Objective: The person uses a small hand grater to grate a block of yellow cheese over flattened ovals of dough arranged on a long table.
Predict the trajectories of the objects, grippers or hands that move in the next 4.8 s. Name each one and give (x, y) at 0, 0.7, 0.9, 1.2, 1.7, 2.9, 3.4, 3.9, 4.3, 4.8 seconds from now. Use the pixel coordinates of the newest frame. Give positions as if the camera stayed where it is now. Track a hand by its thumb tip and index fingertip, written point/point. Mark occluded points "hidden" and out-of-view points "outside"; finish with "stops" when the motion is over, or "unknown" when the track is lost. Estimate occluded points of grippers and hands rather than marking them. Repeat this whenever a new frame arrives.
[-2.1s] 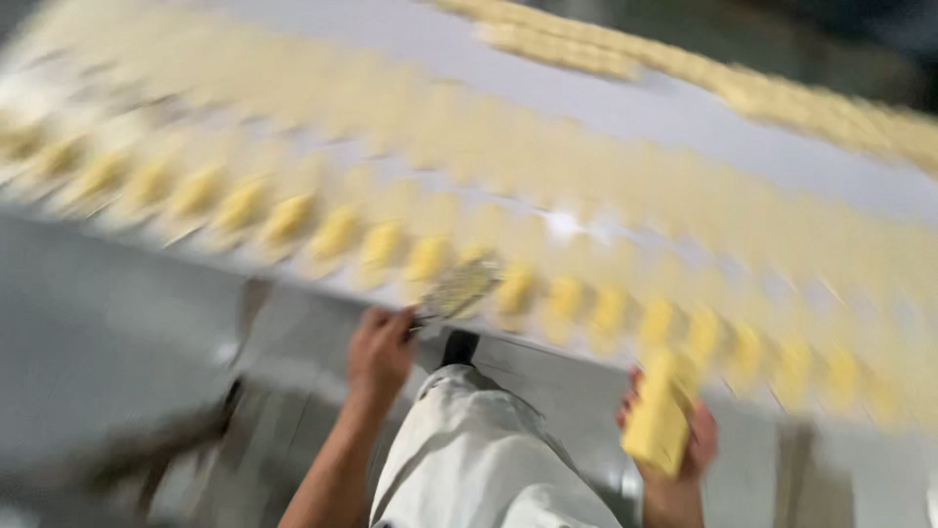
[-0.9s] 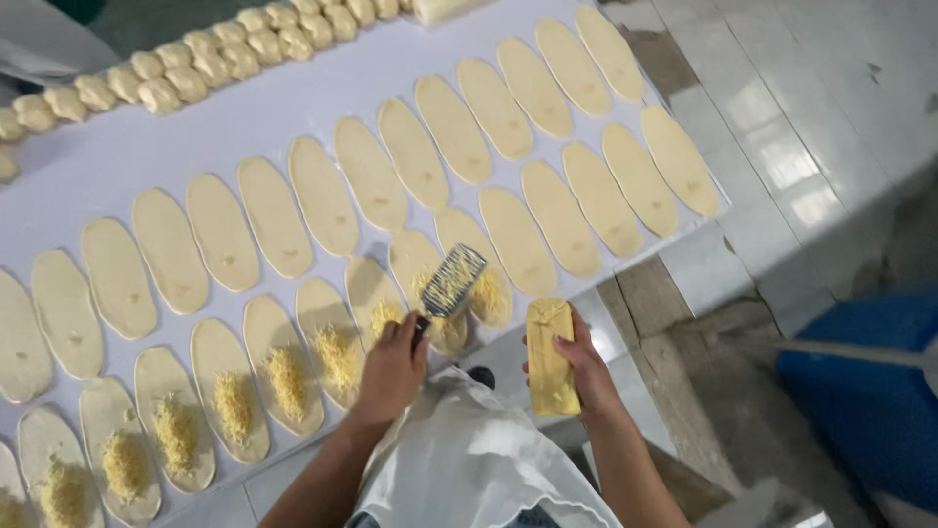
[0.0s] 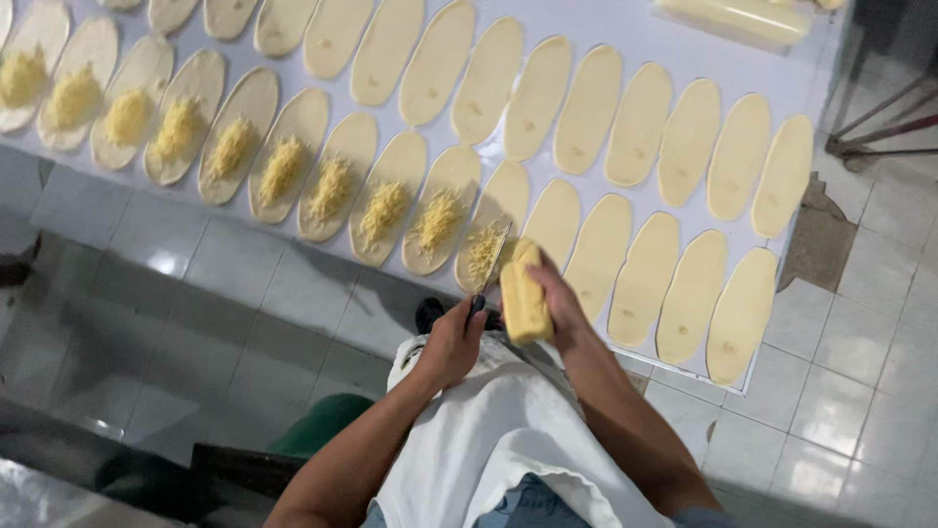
small metal hand grater with black handle: (491, 265) (503, 281) (513, 277) (516, 274) (528, 277) (537, 275) (528, 275) (533, 275) stops
block of yellow cheese: (523, 295) (549, 305) (559, 284) (556, 316) (574, 285) (587, 338) (567, 319) (577, 304) (582, 302) (583, 278)
left hand: (482, 313)/(480, 303) (498, 316)/(496, 314) (503, 321)/(500, 317) (505, 321)/(505, 317) (515, 326)/(513, 323) (525, 319)/(524, 322) (517, 317)/(518, 312) (523, 317)/(520, 320) stops
right hand: (531, 268)/(523, 243) (550, 282)/(548, 256) (560, 260)/(556, 238) (558, 287)/(556, 259) (575, 265)/(575, 238) (600, 314)/(588, 294) (562, 288)/(568, 262) (567, 275)/(576, 248) (571, 271)/(582, 243) (577, 259)/(589, 233)

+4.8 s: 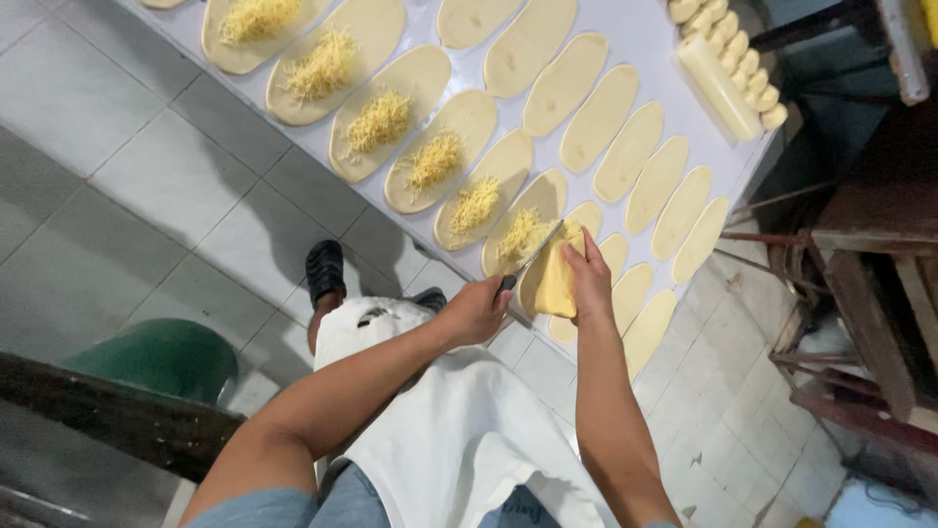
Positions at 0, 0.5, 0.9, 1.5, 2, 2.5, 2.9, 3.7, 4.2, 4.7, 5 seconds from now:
small metal hand grater with black handle: (529, 260) (540, 255) (544, 253) (534, 254) (540, 262) (531, 246) (532, 255) (550, 259) (556, 259) stops
block of yellow cheese: (558, 271) (556, 292) (551, 305) (580, 268) (551, 290) (550, 257) (570, 263) (579, 278) (566, 307) (582, 286) (574, 296)
left hand: (511, 291)/(504, 292) (515, 292)/(508, 293) (516, 290)/(510, 291) (507, 299)/(504, 293) (514, 301)/(510, 294) (507, 286)/(502, 282) (511, 291)/(506, 283) (523, 293)/(521, 286) (529, 297)/(524, 290) (530, 300)/(524, 297) (527, 302)/(524, 298)
right hand: (564, 253)/(575, 234) (559, 270)/(573, 245) (555, 276)/(567, 249) (595, 248)/(603, 228) (560, 265)/(568, 244) (555, 238)/(560, 219) (575, 245)/(585, 227) (581, 255)/(592, 236) (572, 278)/(581, 254) (587, 262)/(597, 244) (594, 275)/(594, 257)

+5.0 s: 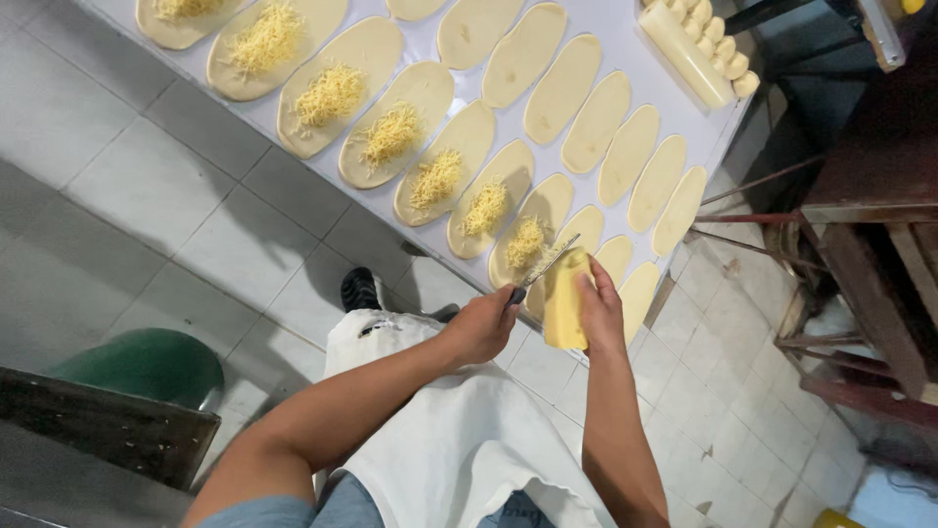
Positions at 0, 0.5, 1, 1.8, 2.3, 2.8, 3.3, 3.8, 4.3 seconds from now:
small metal hand grater with black handle: (544, 265) (543, 264) (529, 256) (533, 268) (528, 273) (521, 263) (521, 263) (533, 266) (536, 269)
block of yellow cheese: (566, 299) (565, 316) (565, 281) (574, 287) (589, 252) (573, 246) (580, 235) (545, 320) (536, 326)
left hand: (516, 307)/(514, 303) (518, 304)/(517, 297) (507, 299)/(506, 287) (510, 308)/(506, 299) (503, 311)/(502, 301) (497, 304)/(496, 292) (498, 305)/(497, 288) (510, 308)/(509, 292) (513, 311)/(510, 299)
right hand: (583, 276)/(583, 259) (595, 309)/(553, 291) (586, 274)/(562, 247) (609, 276)/(576, 261) (575, 243)/(604, 240) (595, 274)/(597, 271) (565, 248)/(623, 217) (566, 324)/(546, 302) (558, 322)/(554, 293)

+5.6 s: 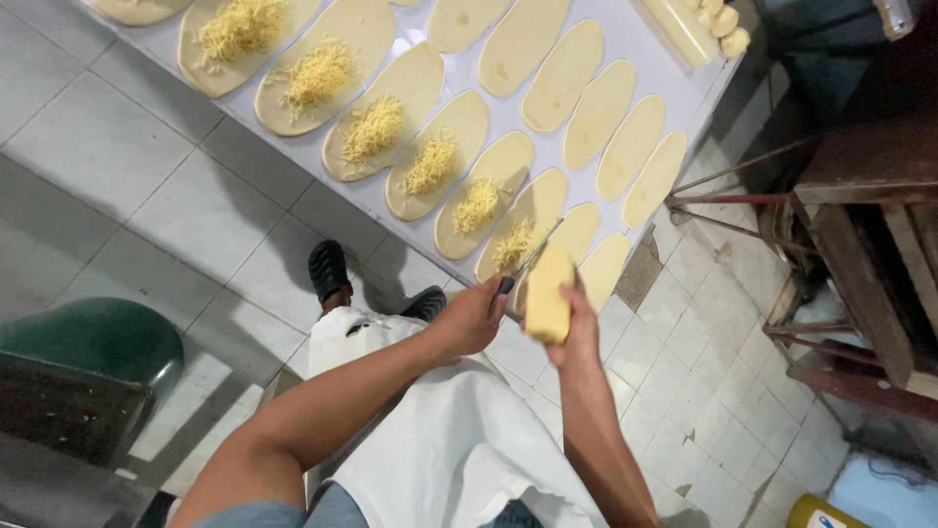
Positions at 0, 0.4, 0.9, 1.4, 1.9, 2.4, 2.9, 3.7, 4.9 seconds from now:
small metal hand grater with black handle: (531, 255) (533, 264) (535, 264) (530, 261) (532, 262) (519, 263) (522, 268) (541, 266) (547, 274)
block of yellow cheese: (548, 293) (554, 299) (559, 282) (556, 296) (545, 321) (529, 308) (545, 286) (571, 280) (574, 290)
left hand: (503, 297)/(503, 290) (505, 307)/(503, 297) (506, 309)/(504, 296) (500, 308)/(497, 291) (503, 308)/(501, 298) (494, 308)/(493, 291) (499, 311)/(497, 301) (515, 308)/(514, 296) (522, 316)/(523, 303)
right hand: (563, 284)/(563, 255) (566, 288)/(567, 259) (571, 280)/(577, 252) (565, 297)/(576, 265) (565, 325)/(561, 287) (552, 302)/(548, 266) (561, 282)/(559, 251) (580, 275)/(584, 249) (586, 283)/(587, 258)

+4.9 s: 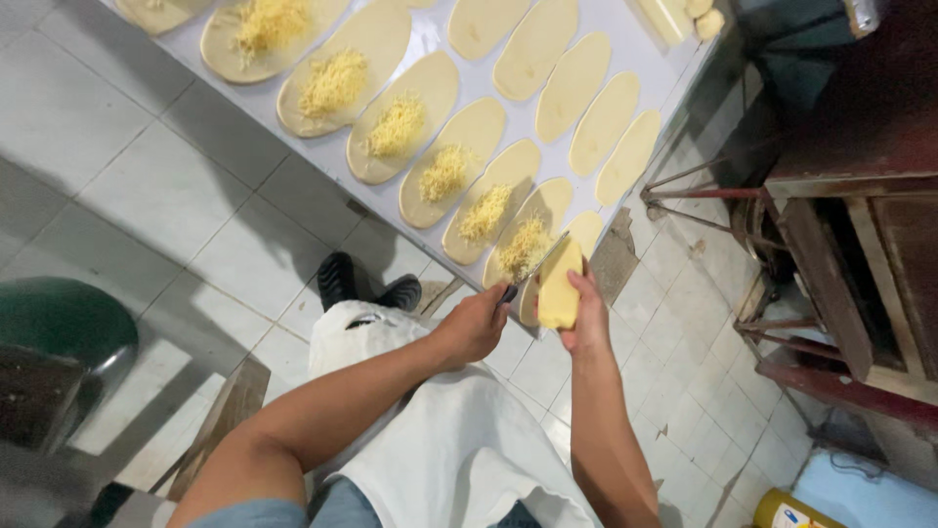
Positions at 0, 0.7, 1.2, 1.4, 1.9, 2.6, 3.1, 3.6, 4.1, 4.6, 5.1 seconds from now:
small metal hand grater with black handle: (533, 264) (547, 275) (540, 264) (517, 250) (496, 242) (511, 244) (518, 246) (524, 247) (527, 251) (533, 257) (579, 248)
block of yellow cheese: (558, 283) (578, 295) (554, 321) (537, 283) (529, 253) (540, 266) (551, 256) (546, 282) (544, 294) (569, 272) (581, 305)
left hand: (508, 306)/(508, 293) (513, 319)/(516, 297) (509, 306)/(512, 288) (493, 295)/(491, 280) (479, 285)/(477, 269) (490, 285)/(489, 277) (495, 287)/(495, 272) (501, 289)/(503, 273) (504, 295)/(505, 279) (505, 303)/(507, 284) (535, 305)/(544, 281)
right hand: (571, 275)/(572, 251) (592, 293)/(593, 267) (565, 316)/(574, 283) (543, 270)/(556, 244) (512, 254)/(536, 219) (523, 263)/(551, 226) (535, 252)/(567, 223) (530, 281)/(554, 241) (530, 287)/(554, 249) (558, 270)/(588, 239) (616, 303)/(575, 275)

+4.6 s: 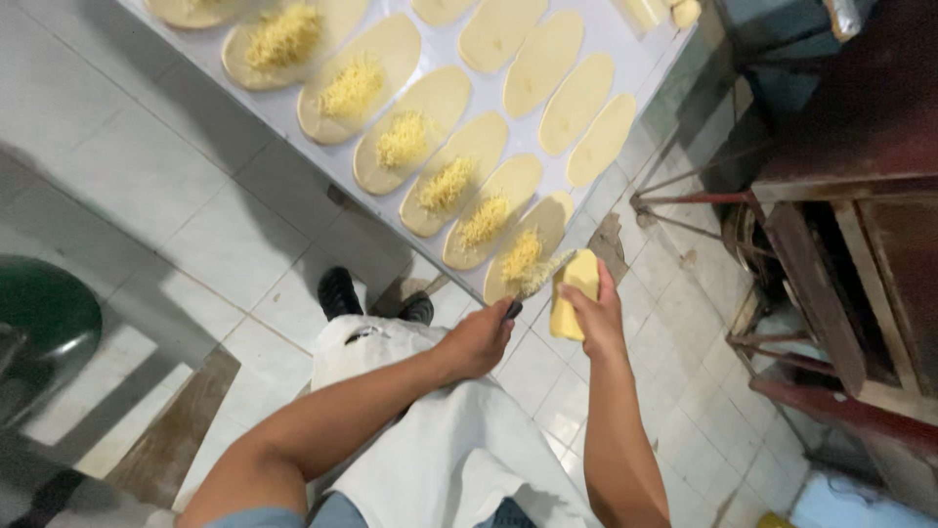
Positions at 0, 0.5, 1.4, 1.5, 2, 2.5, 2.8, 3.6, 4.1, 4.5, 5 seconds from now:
small metal hand grater with black handle: (541, 279) (589, 275) (555, 212) (552, 205) (557, 198) (561, 207) (564, 200) (568, 200) (567, 208) (574, 208) (544, 182)
block of yellow cheese: (575, 293) (586, 327) (598, 196) (586, 208) (558, 228) (581, 215) (565, 231) (571, 231) (595, 208) (603, 231) (558, 209)
left hand: (512, 323)/(513, 304) (544, 329)/(553, 305) (528, 247)/(530, 237) (526, 243)/(526, 233) (532, 233)/(532, 217) (533, 240)/(535, 230) (535, 238)/(536, 228) (539, 237)/(541, 224) (534, 248)/(535, 234) (544, 248)/(547, 230) (520, 221)/(520, 208)
right hand: (564, 291)/(595, 261) (621, 327)/(581, 297) (583, 206)/(615, 179) (571, 218)/(600, 191) (550, 234)/(580, 200) (564, 222)/(594, 192) (558, 231)/(583, 203) (560, 233)/(588, 204) (580, 220)/(606, 192) (602, 211)/(621, 192) (550, 217)/(576, 188)

